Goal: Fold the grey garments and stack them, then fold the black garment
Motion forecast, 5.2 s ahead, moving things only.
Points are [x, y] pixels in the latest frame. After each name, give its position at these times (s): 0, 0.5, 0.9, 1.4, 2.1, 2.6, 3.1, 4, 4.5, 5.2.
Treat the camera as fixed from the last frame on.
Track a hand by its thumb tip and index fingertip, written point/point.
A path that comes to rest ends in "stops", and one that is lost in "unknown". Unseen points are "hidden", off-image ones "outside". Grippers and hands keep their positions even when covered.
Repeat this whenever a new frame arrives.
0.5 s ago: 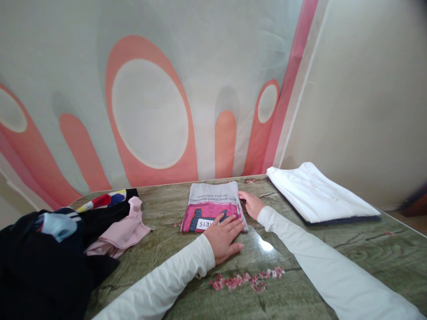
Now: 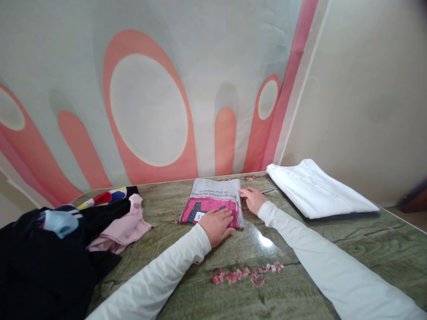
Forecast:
grey T-shirt with pink cat print: [213, 202] [216, 197] [215, 197] [215, 196] [216, 195] [220, 194] [220, 194] [222, 195] [225, 201] [226, 200]
left hand: [234, 229]/[236, 219] [222, 217]/[225, 207] [236, 237]/[237, 218] [237, 237]/[237, 216] [221, 225]/[224, 216] [202, 218]/[206, 208] [202, 219]/[204, 215] [202, 222]/[206, 219] [210, 217]/[210, 206] [213, 204]/[211, 192]
right hand: [249, 200]/[238, 192] [249, 198]/[239, 194] [248, 189]/[243, 187] [247, 191]/[244, 188] [249, 195]/[250, 192] [250, 195]/[253, 196] [248, 197]/[251, 199] [253, 199]/[256, 200] [251, 205]/[254, 208] [242, 199]/[247, 203]

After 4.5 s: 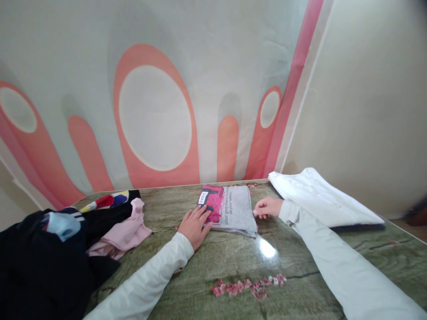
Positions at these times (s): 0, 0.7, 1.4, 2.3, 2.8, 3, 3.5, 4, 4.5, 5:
grey T-shirt with pink cat print: [227, 208] [228, 207] [231, 210] [232, 209] [229, 216] [221, 224] [228, 226] [223, 224] [224, 227] [228, 228]
left hand: [211, 224]/[212, 213] [215, 211]/[213, 199] [213, 212]/[210, 201] [220, 222]/[218, 208] [202, 209]/[203, 198] [214, 216]/[213, 203] [226, 240]/[233, 219] [251, 267]/[253, 258] [247, 261]/[245, 263] [202, 263]/[221, 232]
right hand: [253, 213]/[257, 216] [244, 206]/[249, 211] [252, 207]/[255, 210] [256, 206]/[255, 203] [236, 218]/[244, 208] [225, 239]/[236, 233] [248, 200]/[246, 194] [247, 202]/[245, 200] [246, 204]/[246, 201] [257, 211]/[246, 202]

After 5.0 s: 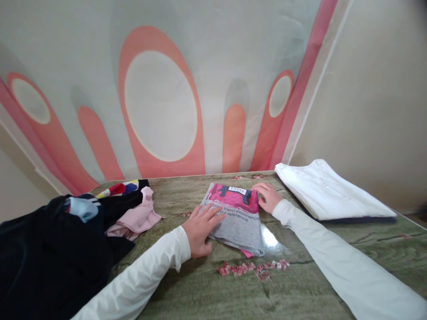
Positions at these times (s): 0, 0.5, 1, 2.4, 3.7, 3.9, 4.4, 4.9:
grey T-shirt with pink cat print: [233, 216] [232, 216] [233, 211] [236, 226] stops
left hand: [209, 246]/[227, 219] [189, 232]/[214, 217] [202, 203]/[202, 195] [226, 219]/[226, 202] [212, 210]/[214, 197] [211, 209]/[212, 197] [204, 196]/[200, 185] [212, 196]/[208, 195]
right hand: [262, 200]/[251, 192] [262, 249]/[240, 238] [264, 211]/[256, 203] [247, 200]/[244, 188] [244, 213]/[242, 197] [230, 243]/[222, 221] [267, 223]/[267, 212] [259, 232]/[259, 213]

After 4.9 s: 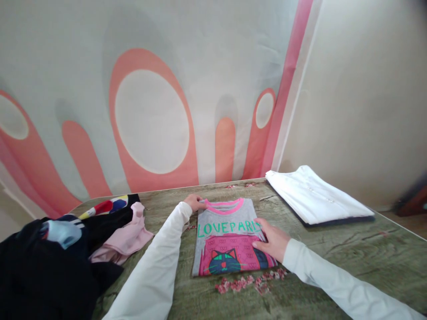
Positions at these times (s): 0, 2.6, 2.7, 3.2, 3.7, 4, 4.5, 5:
grey T-shirt with pink cat print: [230, 236] [318, 198] stops
black shirt: [43, 278] [43, 278] outside outside [118, 170] [197, 241] [197, 243] [231, 234]
left hand: [207, 208]/[203, 207] outside [9, 270]/outside outside outside/[6, 74] [172, 216]/[173, 215] [137, 264]/[134, 245] [184, 258]/[186, 253]
right hand: [256, 242]/[254, 222] [223, 242]/[218, 242] [224, 242]/[217, 242] [223, 243]/[217, 243] [223, 243]/[216, 236] [228, 227]/[232, 202] [233, 230]/[224, 226] unknown

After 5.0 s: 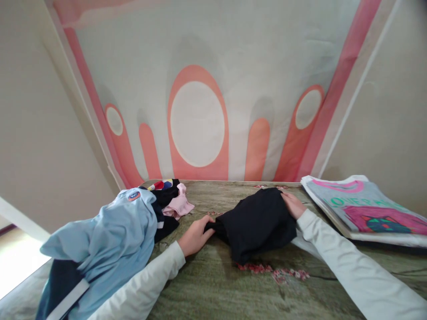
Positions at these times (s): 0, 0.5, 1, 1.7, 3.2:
black shirt: [255, 226] [247, 246] [250, 252] [233, 254] [235, 267]
left hand: [214, 230]/[215, 227] [229, 200]/[220, 195] [216, 223]/[213, 217] [209, 184]/[212, 184] [217, 227]/[215, 221]

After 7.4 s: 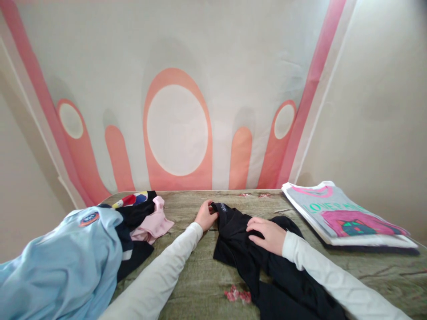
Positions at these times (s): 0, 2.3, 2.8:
black shirt: [267, 258] [247, 211] [245, 246]
right hand: [252, 238]/[248, 233] [310, 154]/[307, 154] [277, 246]/[274, 243]

